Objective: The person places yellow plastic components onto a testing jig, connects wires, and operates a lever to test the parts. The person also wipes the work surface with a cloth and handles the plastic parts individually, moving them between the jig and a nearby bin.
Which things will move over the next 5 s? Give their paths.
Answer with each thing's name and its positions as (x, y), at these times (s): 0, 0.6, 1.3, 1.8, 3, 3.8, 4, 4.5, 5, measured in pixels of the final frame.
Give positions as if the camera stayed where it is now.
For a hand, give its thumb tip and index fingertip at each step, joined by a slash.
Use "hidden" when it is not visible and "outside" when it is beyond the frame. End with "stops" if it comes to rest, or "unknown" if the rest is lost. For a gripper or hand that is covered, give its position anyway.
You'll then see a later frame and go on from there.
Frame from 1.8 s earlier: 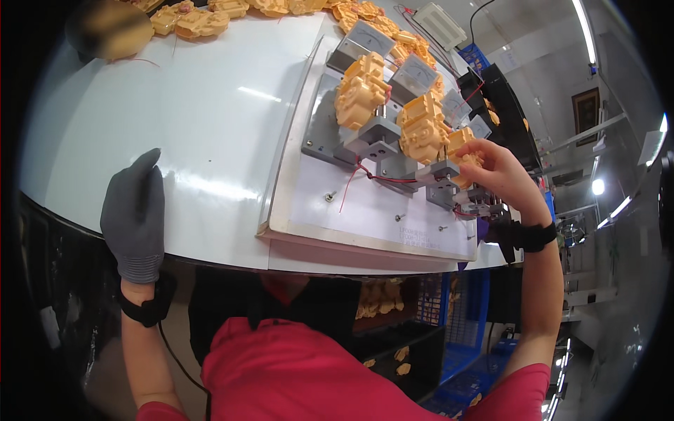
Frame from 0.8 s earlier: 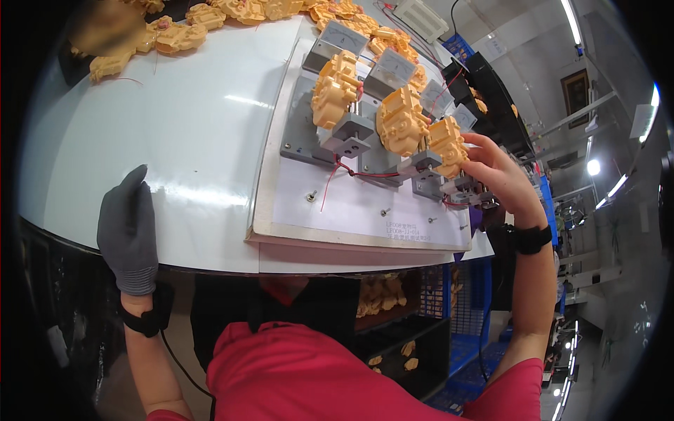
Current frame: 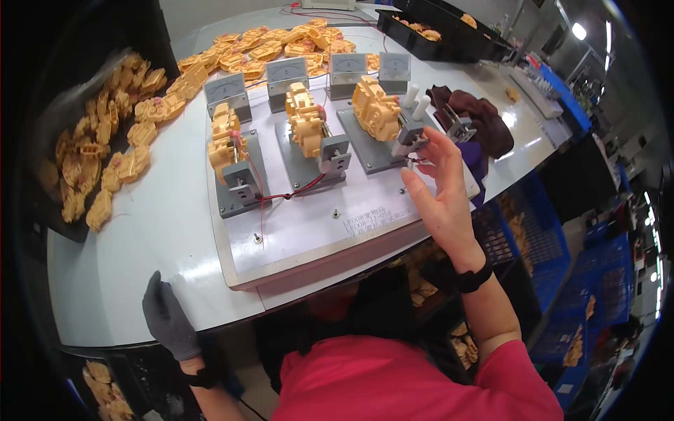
left hand: (163, 288)/(155, 275) (157, 286)/(151, 274) (161, 284)/(153, 271) (162, 289)/(154, 276) (178, 285)/(171, 270) (174, 287)/(165, 276) (178, 289)/(167, 280) (229, 259)/(223, 240) (243, 251)/(235, 234)
right hand: (405, 174)/(423, 132) (376, 125)/(368, 100) (375, 126)/(368, 118) (374, 128)/(369, 114) (338, 216)/(336, 202) (331, 228)/(333, 219) (328, 228)/(335, 220) (323, 222)/(334, 216) (321, 219)/(332, 214)

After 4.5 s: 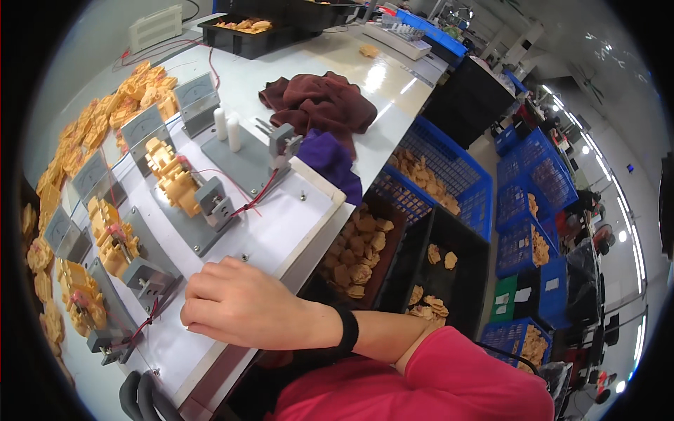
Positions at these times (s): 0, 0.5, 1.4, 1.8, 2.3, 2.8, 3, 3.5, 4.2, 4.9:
left hand: (155, 390)/(141, 375) (159, 377)/(145, 365) (174, 379)/(161, 369) (169, 374)/(158, 366) (165, 368)/(155, 363) (167, 370)/(158, 365) (167, 371)/(158, 366) (164, 364)/(155, 361) stops
right hand: (194, 327)/(197, 319) (191, 324)/(195, 316) (205, 317)/(204, 312) (206, 314)/(202, 309) stops

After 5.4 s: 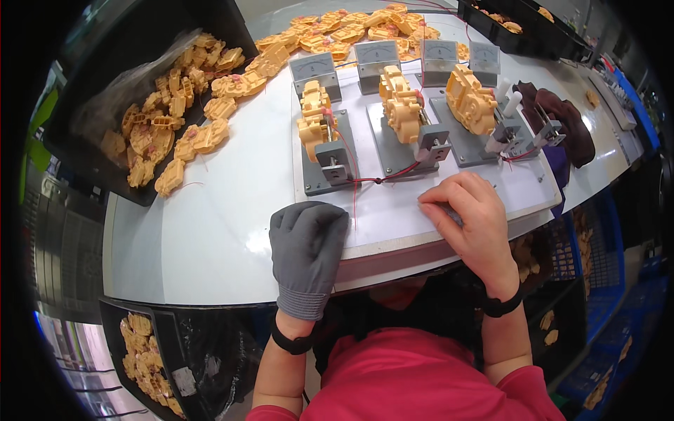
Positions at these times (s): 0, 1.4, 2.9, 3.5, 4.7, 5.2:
yellow plastic gearbox component: (316, 118) (315, 115) (137, 346) hidden hidden hidden
right hand: (428, 207)/(432, 202) (347, 212)/(345, 161) (381, 186)/(374, 137) (442, 205)/(440, 193) (460, 185)/(459, 183) (439, 207)/(440, 199)

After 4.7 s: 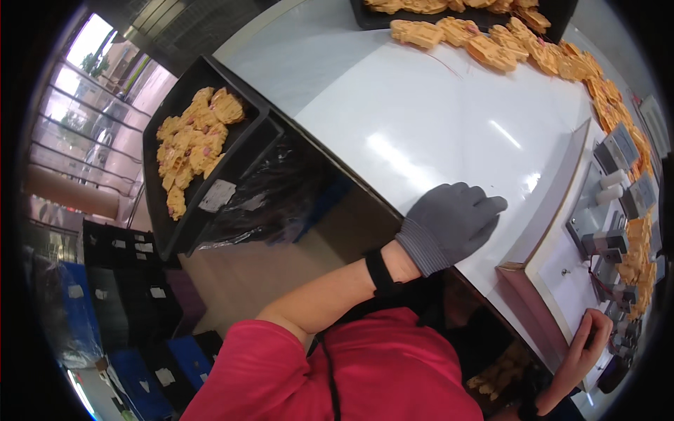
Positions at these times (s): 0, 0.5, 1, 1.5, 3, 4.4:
left hand: (490, 219)/(499, 204) (467, 211)/(484, 197) (467, 211)/(484, 197) (465, 211)/(483, 196) (461, 202)/(478, 191) (452, 190)/(464, 179)
right hand: (589, 318)/(589, 315) (575, 317)/(581, 314) (572, 318)/(579, 315) (571, 318)/(578, 317) (571, 314)/(579, 315) (572, 310)/(580, 312)

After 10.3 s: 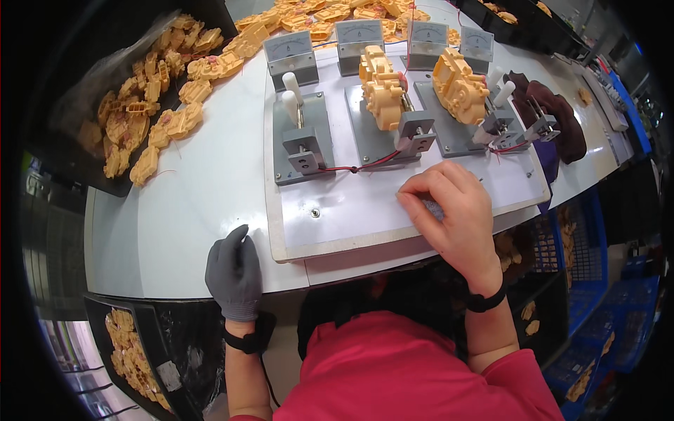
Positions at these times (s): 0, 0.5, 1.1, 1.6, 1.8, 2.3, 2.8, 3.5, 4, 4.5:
left hand: (244, 243)/(243, 228) (247, 242)/(247, 228) (243, 245)/(243, 230) (229, 235)/(225, 215) (197, 206)/(192, 166) (275, 184)/(268, 134) (273, 221)/(240, 177) (286, 248)/(263, 198) (290, 245)/(268, 197) (310, 236)/(282, 192)

